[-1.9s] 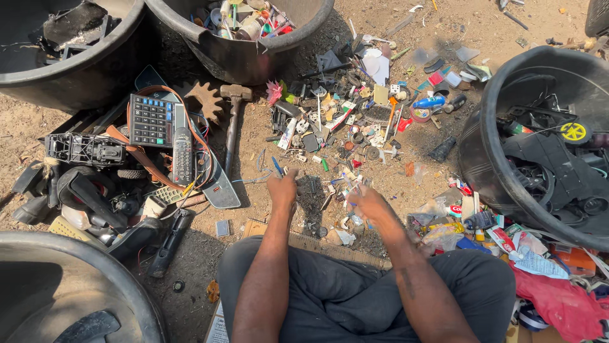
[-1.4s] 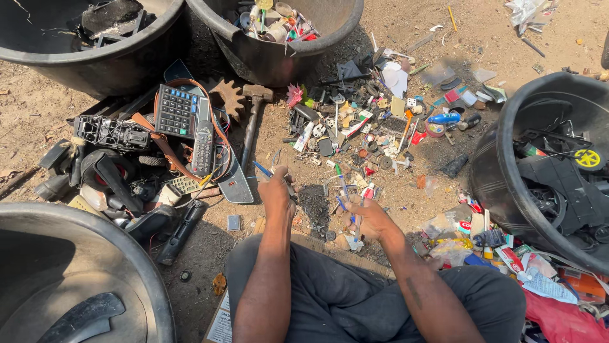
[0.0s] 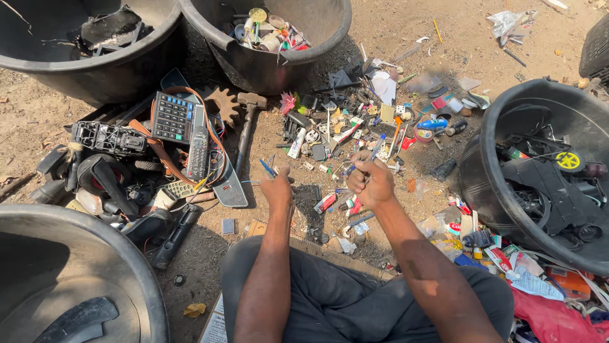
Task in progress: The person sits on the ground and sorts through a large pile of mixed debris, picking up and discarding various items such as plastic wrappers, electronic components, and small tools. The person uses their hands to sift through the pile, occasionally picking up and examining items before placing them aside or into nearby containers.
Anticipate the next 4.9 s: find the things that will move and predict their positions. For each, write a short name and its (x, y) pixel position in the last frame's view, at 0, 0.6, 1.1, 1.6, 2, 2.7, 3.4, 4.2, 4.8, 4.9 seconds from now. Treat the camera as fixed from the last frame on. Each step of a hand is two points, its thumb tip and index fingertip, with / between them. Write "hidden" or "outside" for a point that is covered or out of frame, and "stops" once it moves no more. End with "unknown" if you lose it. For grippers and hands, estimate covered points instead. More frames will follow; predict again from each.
blue pen: (268, 169) (275, 165) (292, 169) (371, 215) (385, 217) (528, 279) (403, 245) hidden hidden hidden
clear pen with blue cap: (374, 152) (286, 138) hidden hidden hidden hidden hidden hidden hidden hidden
gray-blue metallic pen: hidden hidden hidden hidden hidden (362, 222) (362, 222) (362, 222) (383, 202) (387, 203)
left hand: (287, 167)/(287, 170) (293, 160)/(290, 165) (304, 173)/(305, 179) (358, 213)/(358, 222) (302, 188)/(303, 189) (302, 188)/(303, 190) (380, 246)/(381, 242) (300, 187)/(298, 187) (301, 179)/(301, 180) (302, 181)/(302, 181)
right hand: (360, 155)/(357, 153) (278, 108)/(279, 102) (330, 194)/(328, 186) (369, 213)/(352, 213) (404, 210)/(380, 205) (534, 269)/(524, 263) (408, 237)/(405, 233) (365, 229)/(362, 218) (368, 211)/(370, 206) (369, 204)/(371, 199)

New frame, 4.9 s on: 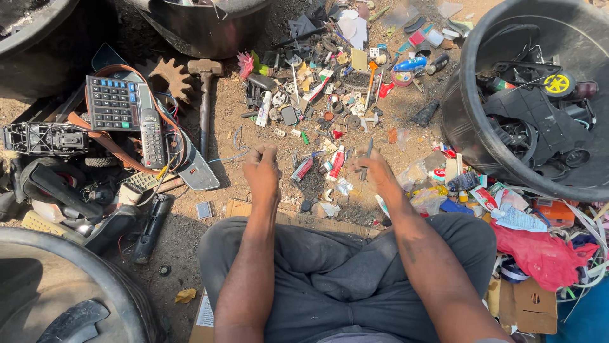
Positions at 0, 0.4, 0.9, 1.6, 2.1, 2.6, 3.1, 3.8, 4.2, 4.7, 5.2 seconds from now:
gray-blue metallic pen: (366, 159) (324, 167) (331, 146) (306, 201) (471, 159) (430, 207) (364, 200) (361, 198) (456, 194) (531, 278) (515, 234)
left hand: (273, 150)/(273, 150) (264, 146)/(270, 146) (279, 146)/(286, 151) (277, 143)/(279, 147) (275, 148)/(277, 151) (286, 157)/(288, 156) (276, 149)/(282, 149) (242, 37)/(249, 50) (279, 160)/(275, 163) (299, 166)/(294, 166) (295, 168)/(289, 166)
right hand: (349, 162)/(351, 157) (336, 174)/(333, 167) (320, 169)/(323, 163) (307, 212)/(314, 204) (428, 150)/(425, 147) (449, 181)/(426, 176) (349, 187)/(345, 192) (347, 183)/(344, 181) (443, 187)/(439, 185) (523, 261)/(516, 239) (535, 220)/(524, 203)

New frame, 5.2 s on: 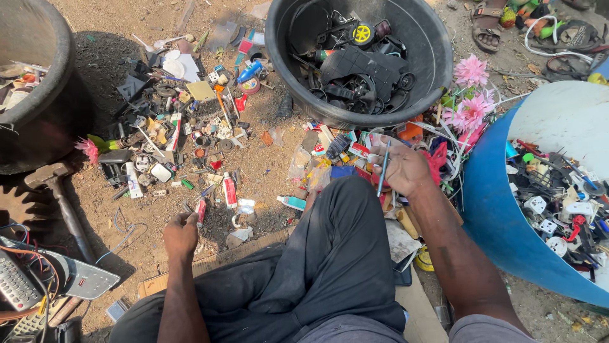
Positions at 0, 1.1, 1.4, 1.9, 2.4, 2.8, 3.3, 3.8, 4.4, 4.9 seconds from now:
small red and white toothpaste tube: (201, 211) (229, 213) (236, 207) (236, 211) (234, 210) (200, 207) (219, 199) (229, 214) (221, 216) (220, 206)
red and white toothpaste tube: (229, 191) (229, 191) (229, 191) (229, 191) (229, 191) (229, 191) (236, 192) (244, 208) (241, 209) (230, 201)
left hand: (194, 215)/(190, 216) (230, 212)/(227, 211) (238, 204)/(240, 207) (238, 208)/(242, 212) (236, 206)/(240, 211) (208, 203)/(209, 201) (240, 202)/(227, 196) (243, 214)/(237, 215) (237, 216)/(235, 219) (239, 202)/(236, 201)
right hand: (392, 148)/(382, 138) (233, 196)/(235, 198) (237, 196)/(237, 195) (237, 199)/(242, 200) (238, 197)/(235, 189) (218, 173)/(227, 171) (234, 182)/(237, 184) (235, 202)/(239, 199) (235, 203)/(242, 202) (292, 127)/(288, 120)

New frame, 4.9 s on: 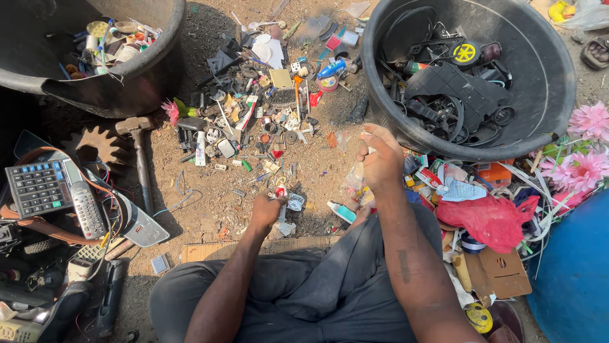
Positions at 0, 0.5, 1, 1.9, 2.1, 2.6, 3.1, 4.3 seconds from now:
red and white toothpaste tube: (281, 192) hidden hidden (362, 153) stops
translucent square plastic piece: hidden hidden hidden (244, 184) (125, 19) hidden hidden hidden
left hand: (289, 196)/(287, 194) (342, 153)/(338, 145) (308, 161)/(309, 161) (172, 196)/(170, 191) (175, 190)/(172, 187) (191, 188)/(190, 184) (233, 186)/(239, 192) (229, 183)/(233, 188)
right hand: (367, 139)/(363, 130) (408, 135)/(399, 126) (361, 130)/(347, 134) (242, 174)/(235, 172) (209, 84)/(211, 85) (254, 201)/(257, 196) (288, 166)/(294, 154) (265, 164)/(269, 159)

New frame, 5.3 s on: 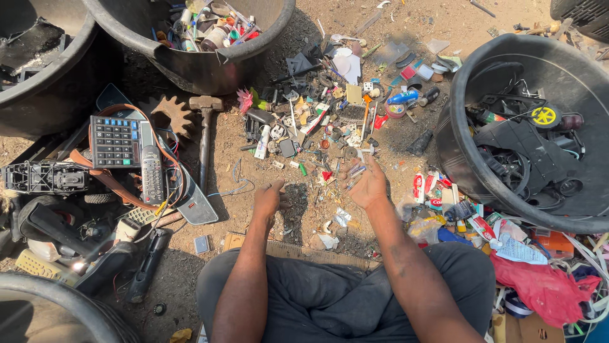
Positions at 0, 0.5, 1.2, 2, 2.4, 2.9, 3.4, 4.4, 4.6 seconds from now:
small green plastic cap: (303, 170) (303, 170) (303, 170) (302, 195) (302, 207) (426, 232) hidden hidden hidden
small white plastic connector: (278, 164) (278, 164) (278, 164) (278, 165) (302, 195) (426, 224) hidden hidden hidden
left hand: (282, 178)/(285, 183) (283, 175)/(285, 181) (259, 172)/(265, 179) (257, 176)/(268, 179) (268, 171)/(288, 177) (268, 175)/(278, 184) (324, 214)/(319, 212) (277, 179)/(280, 182) (261, 178)/(259, 175)
right hand: (371, 153)/(353, 159) (329, 202)/(326, 205) (307, 141)/(310, 132) (276, 170)/(282, 158) (304, 184)/(298, 189) (428, 212)/(420, 209) (584, 302)/(601, 296) (325, 218)/(327, 195) (343, 159)/(349, 140)

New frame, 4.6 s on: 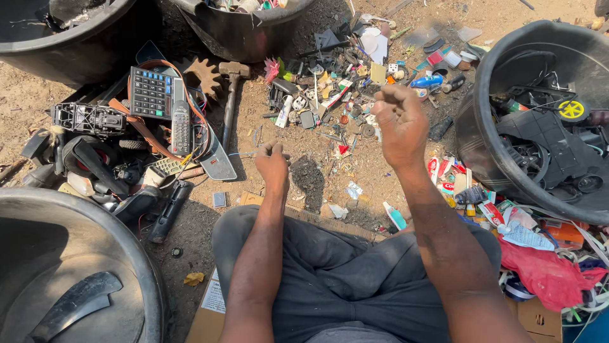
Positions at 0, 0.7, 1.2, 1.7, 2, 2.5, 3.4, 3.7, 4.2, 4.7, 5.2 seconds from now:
left hand: (280, 143)/(278, 141) (325, 163)/(320, 163) (324, 167)/(318, 165) (334, 164)/(334, 168) (342, 177)/(340, 181) (303, 169)/(293, 164) (303, 169)/(293, 167) (304, 173)/(292, 168) (314, 171)/(304, 166) (321, 168)/(311, 163) (299, 154)/(291, 151)
right hand: (361, 123)/(369, 105) (400, 189)/(399, 184) (348, 187)/(344, 177) (362, 164)/(358, 152) (351, 168)/(348, 164) (397, 166)/(396, 162) outside (523, 213)/(506, 205) (412, 159)/(405, 154) (366, 185)/(365, 182) (363, 181)/(355, 173)

